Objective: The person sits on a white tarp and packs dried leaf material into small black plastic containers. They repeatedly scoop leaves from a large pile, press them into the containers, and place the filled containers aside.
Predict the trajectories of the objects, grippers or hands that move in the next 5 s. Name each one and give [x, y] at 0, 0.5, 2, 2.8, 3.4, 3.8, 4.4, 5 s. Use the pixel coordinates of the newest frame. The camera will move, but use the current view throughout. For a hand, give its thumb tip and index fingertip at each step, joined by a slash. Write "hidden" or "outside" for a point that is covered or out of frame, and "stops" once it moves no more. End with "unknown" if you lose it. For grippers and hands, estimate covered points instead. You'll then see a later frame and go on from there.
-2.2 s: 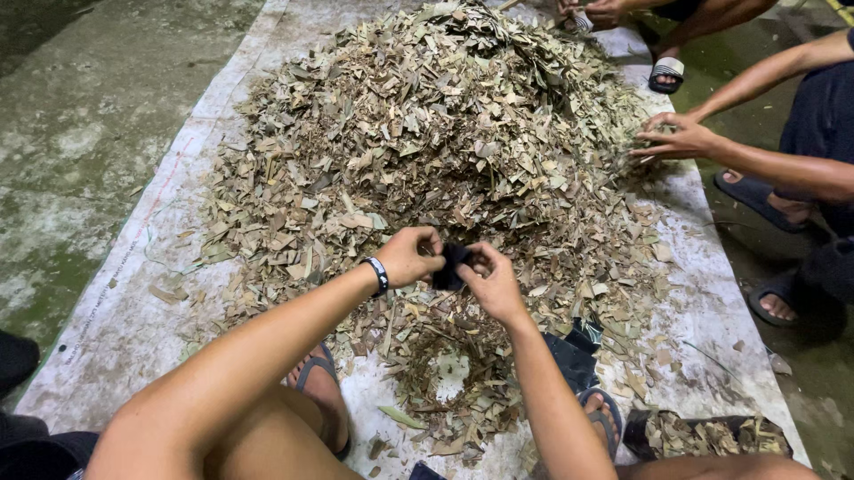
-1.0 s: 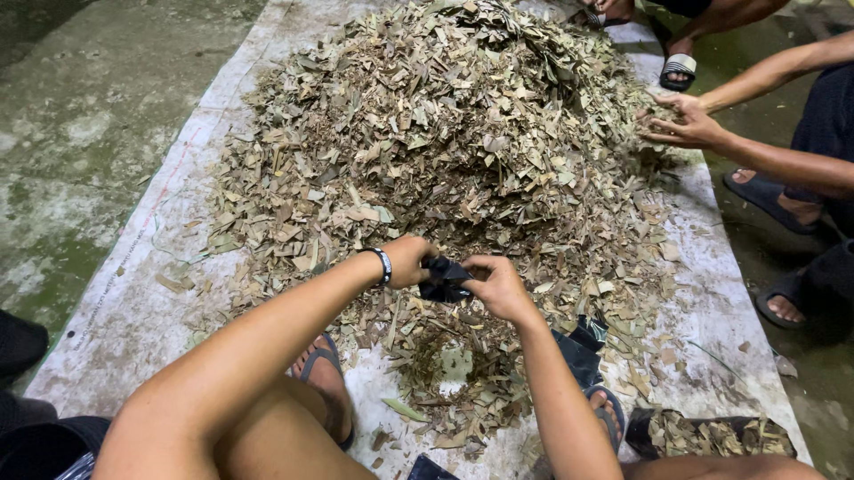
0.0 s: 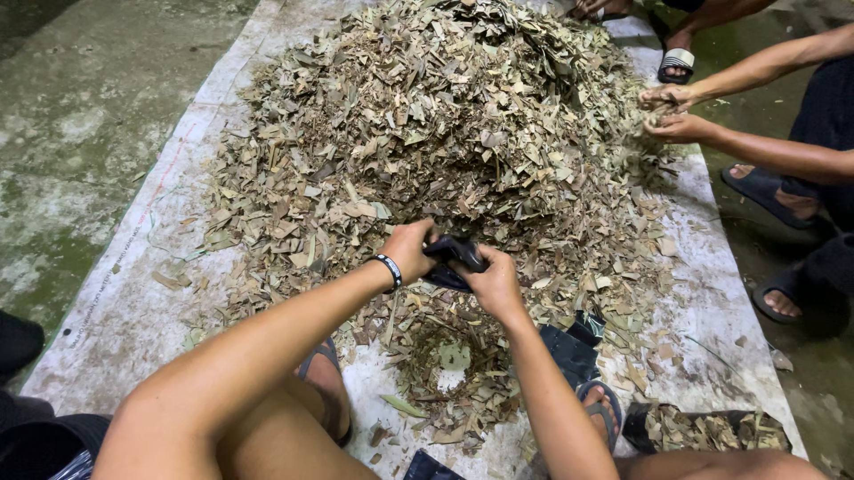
black plastic planting bag: [452, 260] [452, 258] [447, 265] [445, 265] [434, 236] [448, 225] [436, 244] [448, 234]
left hand: [432, 259]/[430, 242] [417, 247]/[425, 218] [423, 260]/[436, 242] [427, 254]/[433, 237] [425, 250]/[423, 236] [385, 210]/[389, 210] [446, 239]/[429, 247] [405, 200]/[407, 197]
right hand: [456, 267]/[458, 260] [477, 261]/[477, 248] [478, 272]/[468, 252] [466, 269]/[463, 245] [463, 262]/[464, 243] [491, 253]/[482, 242] [475, 255]/[472, 247] [496, 252]/[486, 237]

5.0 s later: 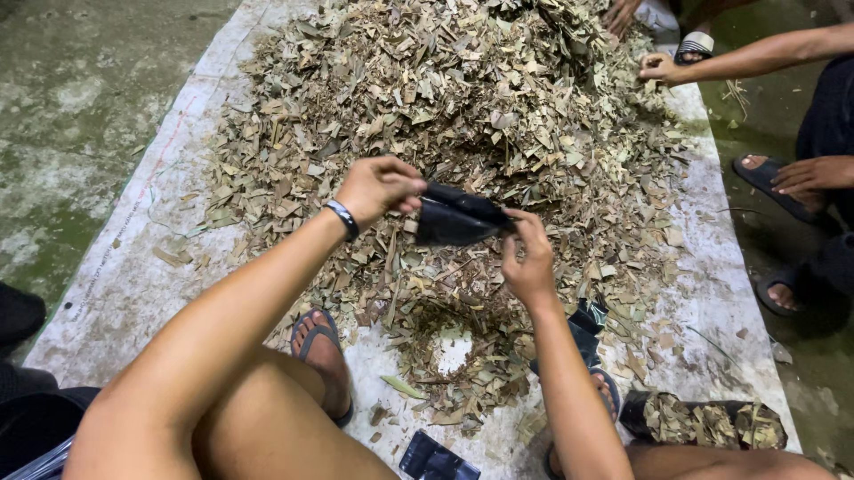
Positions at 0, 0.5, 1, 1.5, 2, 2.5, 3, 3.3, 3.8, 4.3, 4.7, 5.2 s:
black plastic planting bag: [459, 217] [480, 204] [429, 222] [396, 244] [390, 231] [396, 217] [385, 215] [373, 213] [386, 211] [387, 213] [391, 209] [392, 207]
left hand: [416, 180]/[419, 177] [439, 206]/[437, 178] [409, 214]/[415, 190] [383, 215]/[406, 209] [369, 210]/[394, 208] [379, 204]/[395, 197] [371, 204]/[384, 192] [360, 202]/[373, 190] [371, 204]/[385, 191] [373, 205]/[386, 192] stops
right hand: [507, 237]/[498, 221] [513, 238]/[509, 224] [487, 251]/[488, 250] [481, 292]/[480, 270] [472, 289]/[468, 269] [426, 388]/[416, 382] [462, 294]/[459, 282] [461, 290]/[456, 283] [445, 314]/[443, 310] [431, 367]/[424, 364] [488, 365]/[480, 344] [474, 319]/[466, 292]

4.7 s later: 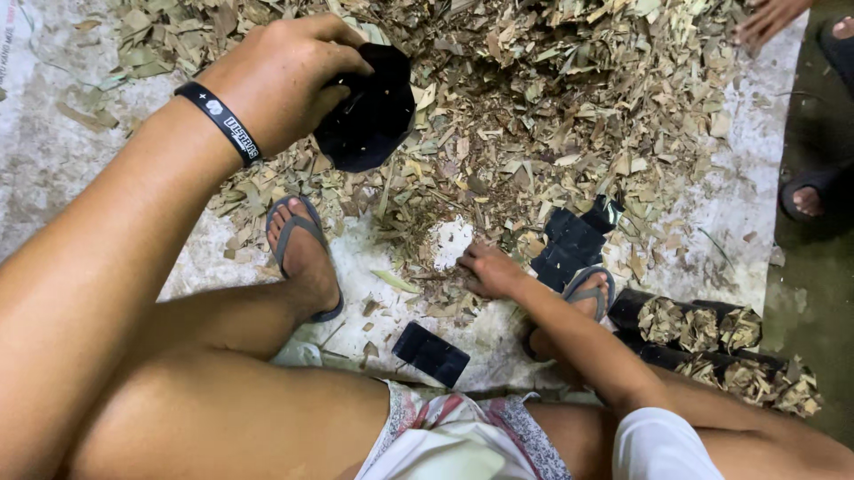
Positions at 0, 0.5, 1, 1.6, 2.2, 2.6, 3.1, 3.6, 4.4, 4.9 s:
black plastic planting bag: [366, 109] [368, 105] [363, 108] [371, 108] [365, 112] [360, 107] [362, 110] [368, 117] [384, 106] [387, 102]
left hand: [343, 95]/[363, 71] [343, 89]/[360, 68] [339, 96]/[361, 72] [347, 96]/[367, 70] [337, 98]/[359, 74] [333, 96]/[353, 75] [338, 101]/[357, 76] [339, 103]/[360, 78] [355, 94]/[377, 69] [361, 92]/[384, 66]
right hand: [466, 283]/[459, 258] [458, 237]/[453, 203] [481, 209]/[466, 188] [472, 250]/[510, 235] [484, 217]/[530, 197] [460, 226]/[468, 224] [449, 254]/[446, 254] [390, 254]/[399, 247] [481, 330]/[461, 311] [450, 168]/[502, 129]

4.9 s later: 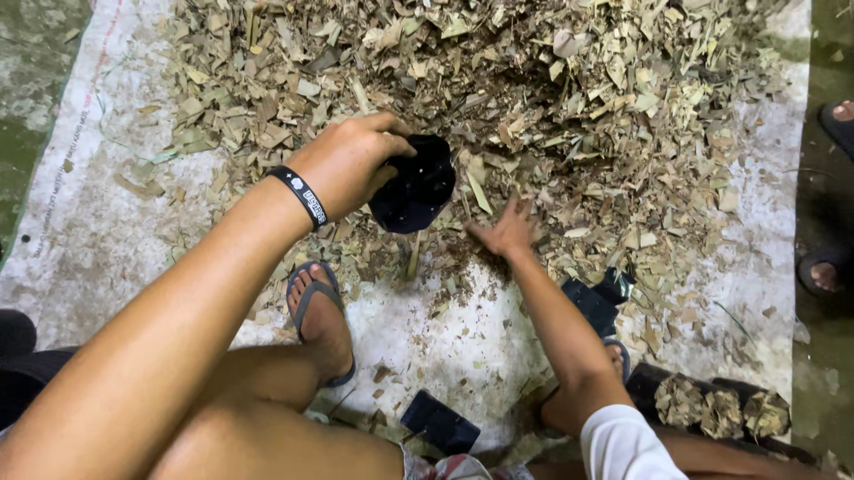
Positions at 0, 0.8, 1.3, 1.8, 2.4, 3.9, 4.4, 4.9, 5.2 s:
black plastic planting bag: [412, 184] [417, 186] [420, 185] [427, 181] [431, 181] [414, 198] [415, 199] [461, 253] [487, 268]
handful of dried leaves: hidden hidden hidden hidden hidden hidden [483, 212] [535, 216] [548, 206]
left hand: [390, 175]/[411, 153] [393, 174]/[414, 155] [394, 173]/[416, 154] [400, 171]/[423, 152] [406, 172]/[428, 151] [388, 188]/[412, 169] [389, 188]/[413, 170] [447, 239]/[451, 238] [481, 265]/[490, 246]
right hand: [467, 224]/[517, 188] [475, 244]/[469, 203] [415, 258]/[411, 213] [497, 222]/[505, 173] [512, 265]/[526, 233] [457, 272]/[446, 223] [495, 242]/[499, 220] [540, 211]/[550, 204] [516, 227]/[539, 212]

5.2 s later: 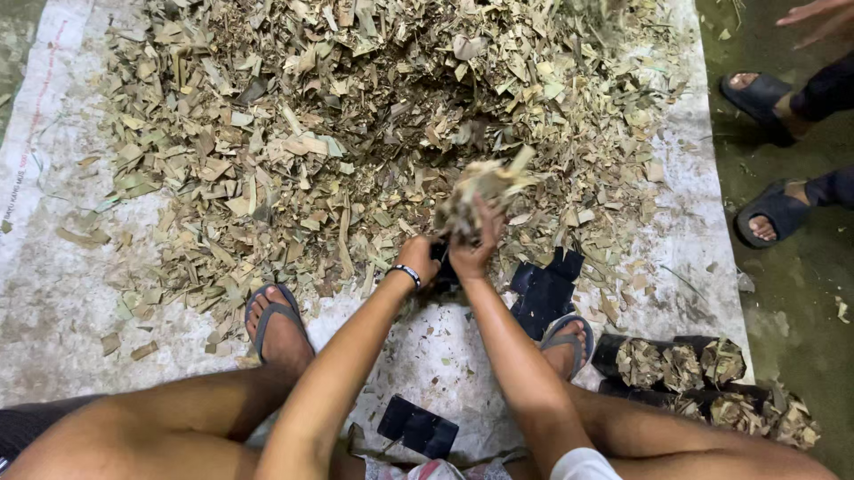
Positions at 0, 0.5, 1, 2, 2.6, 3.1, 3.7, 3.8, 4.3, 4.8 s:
black plastic planting bag: [442, 264] [439, 287] [443, 291] [446, 289] [449, 295] [447, 295] [446, 301] [447, 302] [440, 294] [443, 296]
handful of dried leaves: [480, 195] [440, 271] [445, 280] [446, 281] [449, 287] [445, 285] [446, 292] [447, 295] [441, 292] [436, 302]
left hand: [435, 262]/[441, 243] [427, 284]/[425, 267] [430, 282]/[428, 264] [438, 292]/[451, 265] [443, 301]/[451, 268] [438, 298]/[441, 260] [440, 297]/[448, 261] [441, 299]/[450, 263] [434, 281]/[412, 268] [429, 288]/[430, 281]
right hand: [456, 219]/[473, 201] [449, 288]/[435, 255] [472, 305]/[437, 276] [455, 283]/[456, 284] [455, 287]/[453, 284] [460, 294]/[452, 263] [452, 323]/[446, 298] [453, 331]/[457, 300] [446, 295]/[441, 275] [467, 332]/[433, 306]

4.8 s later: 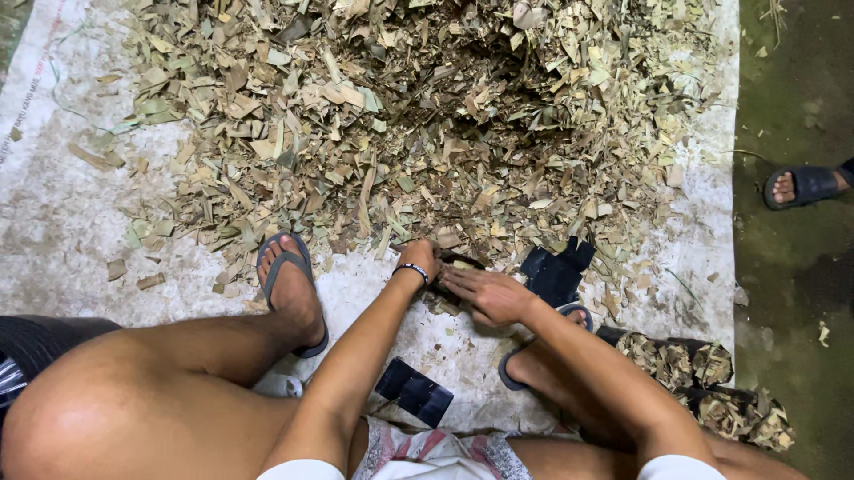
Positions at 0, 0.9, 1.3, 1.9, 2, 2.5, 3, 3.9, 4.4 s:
right hand: [474, 309]/[445, 279] [461, 278]/[451, 250] [463, 291]/[439, 269] [439, 293]/[450, 255] [443, 289]/[443, 256] [454, 300]/[440, 272] [451, 293]/[438, 279] [449, 292]/[446, 263] [446, 291]/[454, 284]

